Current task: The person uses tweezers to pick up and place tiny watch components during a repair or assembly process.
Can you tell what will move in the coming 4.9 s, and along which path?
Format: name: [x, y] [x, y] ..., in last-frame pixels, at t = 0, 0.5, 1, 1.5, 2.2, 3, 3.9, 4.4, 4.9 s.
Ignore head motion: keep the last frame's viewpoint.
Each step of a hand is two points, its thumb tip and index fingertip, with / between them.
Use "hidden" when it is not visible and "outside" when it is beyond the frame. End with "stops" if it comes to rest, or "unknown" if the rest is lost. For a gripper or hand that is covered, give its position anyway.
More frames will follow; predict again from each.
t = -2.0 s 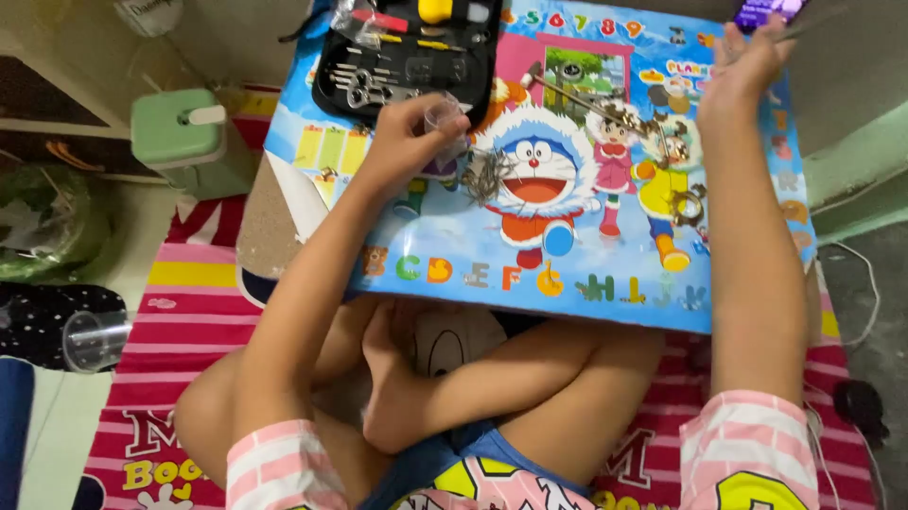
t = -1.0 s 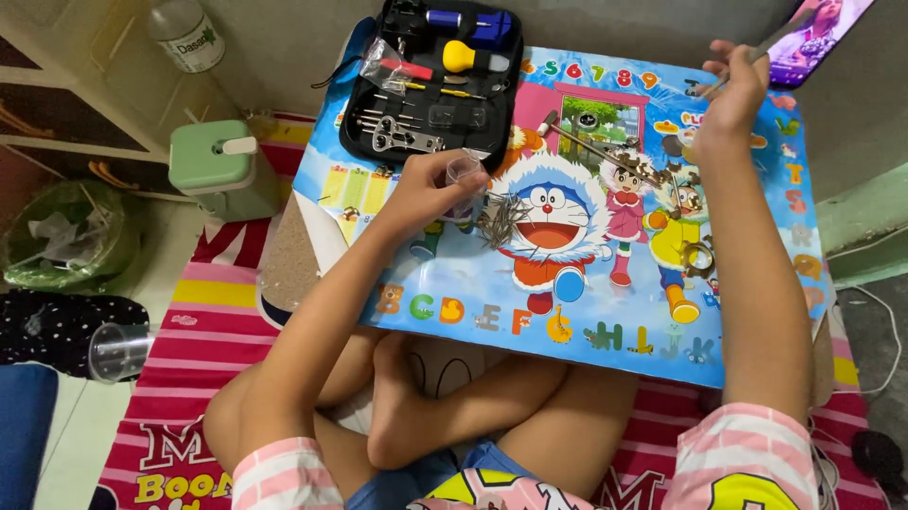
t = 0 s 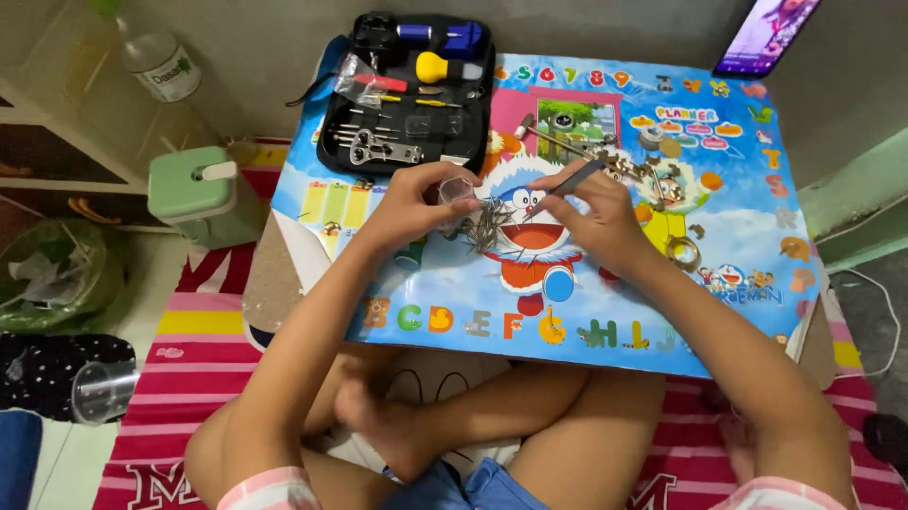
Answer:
metal tweezers: [563, 188] [550, 199] [545, 216] [579, 206] [562, 197] [560, 251] [547, 200] [550, 195] [573, 217]
small clear plastic vial: [455, 195] [466, 203] [463, 195] [468, 217] [463, 212] [468, 216] stops
left hand: [478, 207]/[474, 189] [486, 218]/[477, 206] [485, 208]/[473, 204] [491, 235]/[480, 222] [480, 222]/[472, 225] [485, 231]/[476, 224] [487, 223]/[472, 231] [487, 224]/[470, 228] [486, 231]/[472, 229]
right hand: [541, 199]/[531, 187] [526, 214]/[524, 222] [515, 221]/[518, 226] [542, 200]/[529, 198] [528, 192]/[527, 203] [526, 239]/[518, 229] [525, 199]/[522, 199] [525, 195]/[519, 197] [549, 210]/[530, 197]

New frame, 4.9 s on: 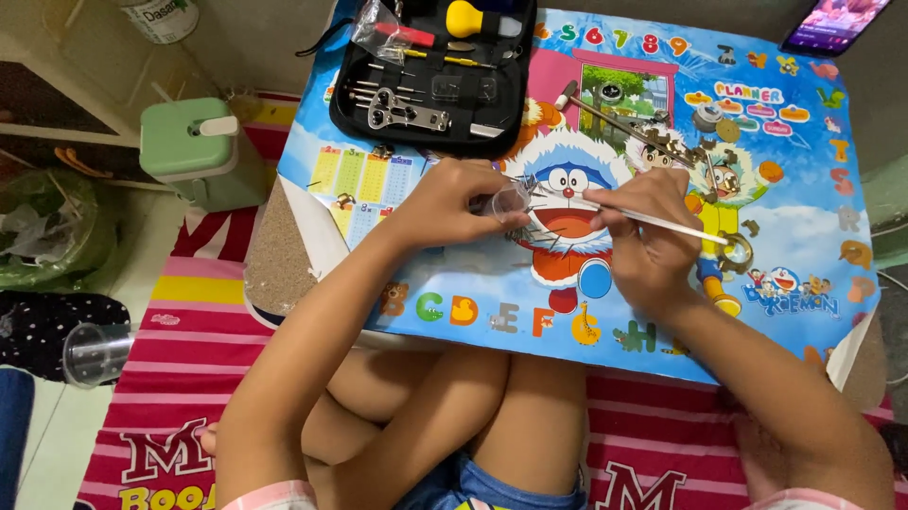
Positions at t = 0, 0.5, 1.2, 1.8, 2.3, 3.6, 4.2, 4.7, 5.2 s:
metal tweezers: [636, 217] [627, 196] [605, 208] [652, 195] [634, 188] [598, 199] [599, 192] [605, 185] [670, 159]
left hand: [524, 223]/[506, 219] [525, 221]/[505, 217] [522, 203]/[504, 210] [524, 205]/[500, 214] [525, 219]/[501, 221] [523, 210]/[497, 215] [524, 211]/[498, 217] [524, 212]/[501, 217] [525, 222]/[515, 211]
right hand: [608, 207]/[582, 188] [599, 196]/[575, 185] [574, 221]/[575, 223] [600, 202]/[582, 204] [599, 184]/[571, 170] [570, 204]/[562, 208] [571, 202]/[565, 213] [576, 198]/[568, 212] [641, 162]/[612, 167]

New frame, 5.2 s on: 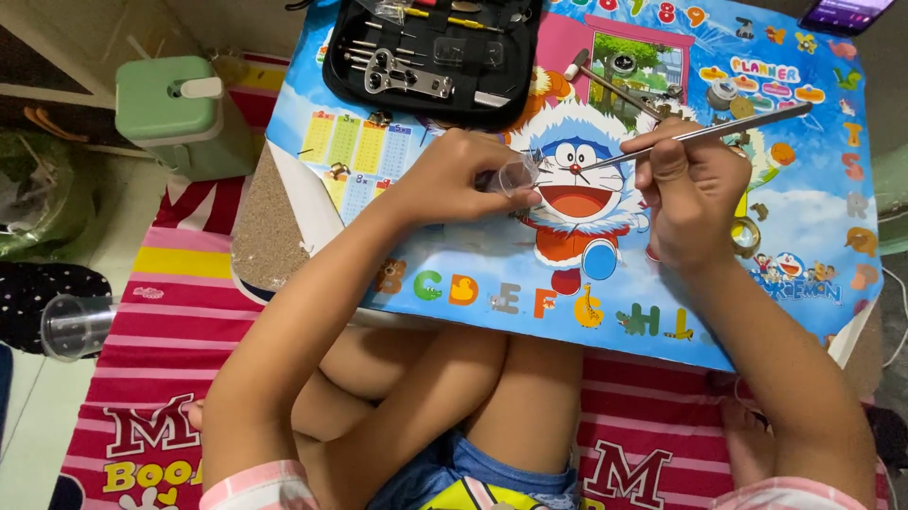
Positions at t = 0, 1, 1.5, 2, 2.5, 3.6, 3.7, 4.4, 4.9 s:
metal tweezers: [695, 137] [619, 137] [638, 138] [641, 172] [630, 177] [611, 156] [614, 152] [613, 154] [635, 172]
left hand: [534, 201]/[523, 188] [540, 211]/[518, 203] [538, 202]/[517, 201] [538, 203]/[514, 204] [534, 197]/[507, 209] [539, 179]/[525, 171] [540, 183]/[528, 172] [541, 191]/[518, 182] [539, 197]/[516, 186]
right hand: [664, 140]/[630, 145] [615, 128]/[570, 139] [617, 134]/[577, 144] [601, 165]/[570, 166] [590, 177]/[562, 170] [580, 155]/[573, 159] [591, 149]/[579, 154] [585, 155]/[572, 164] [616, 166]/[590, 156]

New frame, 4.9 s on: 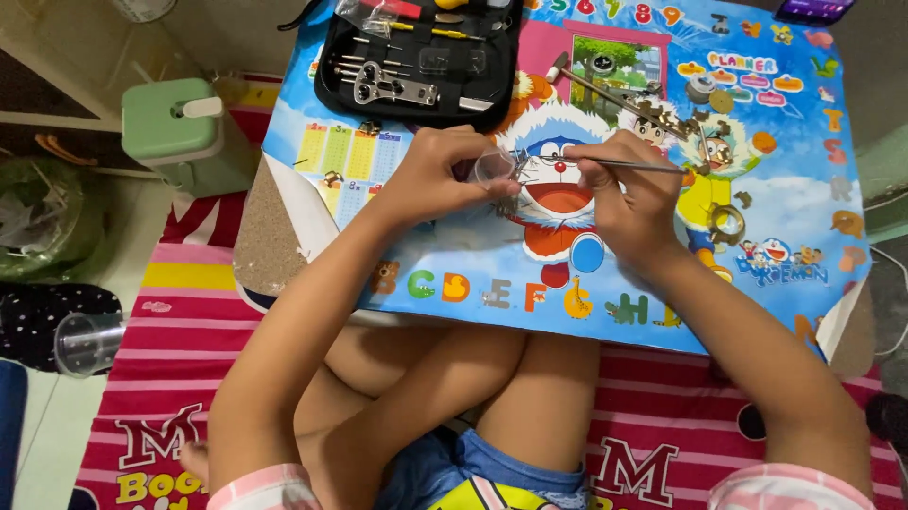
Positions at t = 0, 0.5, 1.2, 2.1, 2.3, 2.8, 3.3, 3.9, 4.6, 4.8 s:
metal tweezers: [607, 163] [588, 201] [575, 159] [630, 150] [612, 134] [583, 139] [581, 144] [571, 153] [603, 178] [615, 164]
small clear plastic vial: [494, 170] [503, 190] [498, 175] [499, 179] [497, 168] [493, 167] [497, 171] stops
left hand: [519, 191]/[497, 182] [523, 210]/[506, 193] [520, 193]/[503, 186] [518, 197]/[502, 189] [520, 182]/[500, 179] [511, 176]/[496, 175] [512, 180]/[496, 179] [515, 181]/[495, 181] [514, 193]/[496, 186] [512, 190]/[495, 183]
right hand: [589, 158]/[565, 150] [566, 186]/[539, 178] [549, 160]/[542, 163] [611, 147]/[575, 149] [580, 137]/[566, 147] [558, 138]/[554, 147] [545, 141]/[566, 172] [543, 146]/[563, 176] [574, 168]/[561, 202] [589, 156]/[575, 194]

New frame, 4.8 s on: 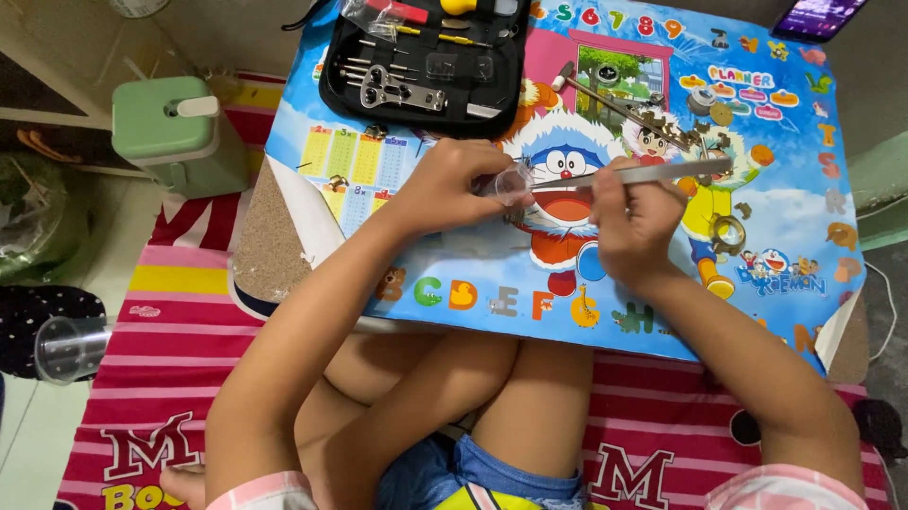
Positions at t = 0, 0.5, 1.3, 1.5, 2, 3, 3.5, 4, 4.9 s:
metal tweezers: [631, 176] [629, 141] [621, 145] [623, 143] [626, 141] [589, 155] [575, 160] [587, 142] [600, 140]
small clear plastic vial: [508, 186] [494, 149] [463, 127] [473, 138] [487, 130] stops
left hand: [529, 199]/[511, 192] [525, 158]/[518, 137] [505, 128]/[425, 40] [523, 137]/[418, 38] [505, 324]/[453, 220] [472, 414]/[466, 302] [490, 410]/[459, 324] [479, 412]/[460, 301] [490, 122]/[477, 82]
right hand: [607, 168]/[590, 204] [603, 137]/[598, 183] [600, 146]/[594, 164] [602, 143]/[596, 163] [605, 141]/[597, 165] [572, 159]/[568, 187] [561, 162]/[557, 189] [569, 150]/[564, 180] [582, 143]/[578, 164]

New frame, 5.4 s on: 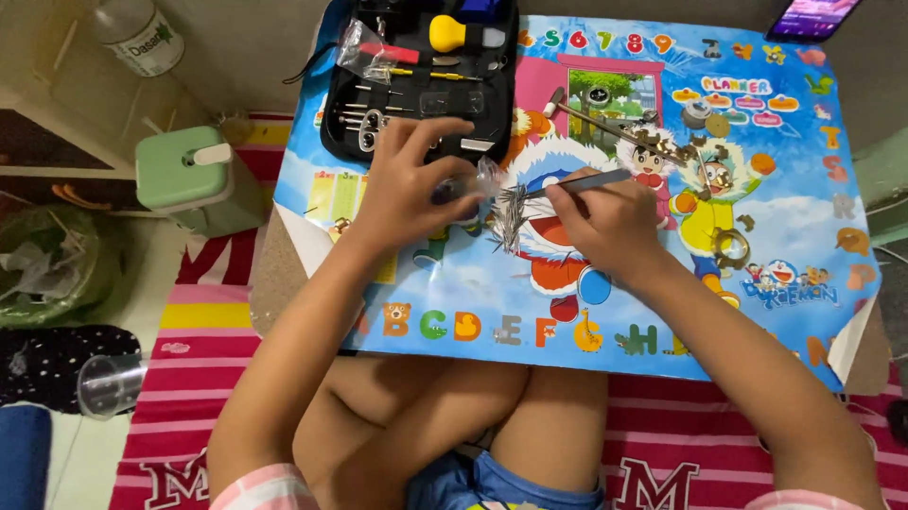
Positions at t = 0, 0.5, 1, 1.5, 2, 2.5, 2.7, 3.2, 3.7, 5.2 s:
metal tweezers: [570, 186] [564, 205] [567, 212] [583, 229] [572, 229] [569, 230] [573, 232] [566, 198] [569, 211] [600, 228]
small clear plastic vial: [472, 183] [485, 196] [472, 193] [472, 201] [474, 208] [487, 224] [474, 214] [487, 229] stops
left hand: [486, 193]/[467, 175] [494, 206]/[485, 176] [486, 218]/[475, 191] [478, 225]/[473, 199] [485, 236]/[489, 190] [501, 251]/[498, 211] [496, 243]/[495, 206] [493, 252]/[494, 223] [494, 259]/[500, 225] [486, 252]/[494, 224]
right hand: [548, 183]/[563, 201] [539, 195]/[554, 210] [542, 201]/[553, 212] [549, 218]/[548, 222] [538, 215]/[539, 225] [534, 219]/[536, 228] [532, 223]/[537, 229] [547, 208]/[544, 248] [534, 213]/[537, 238] [560, 217]/[567, 237]

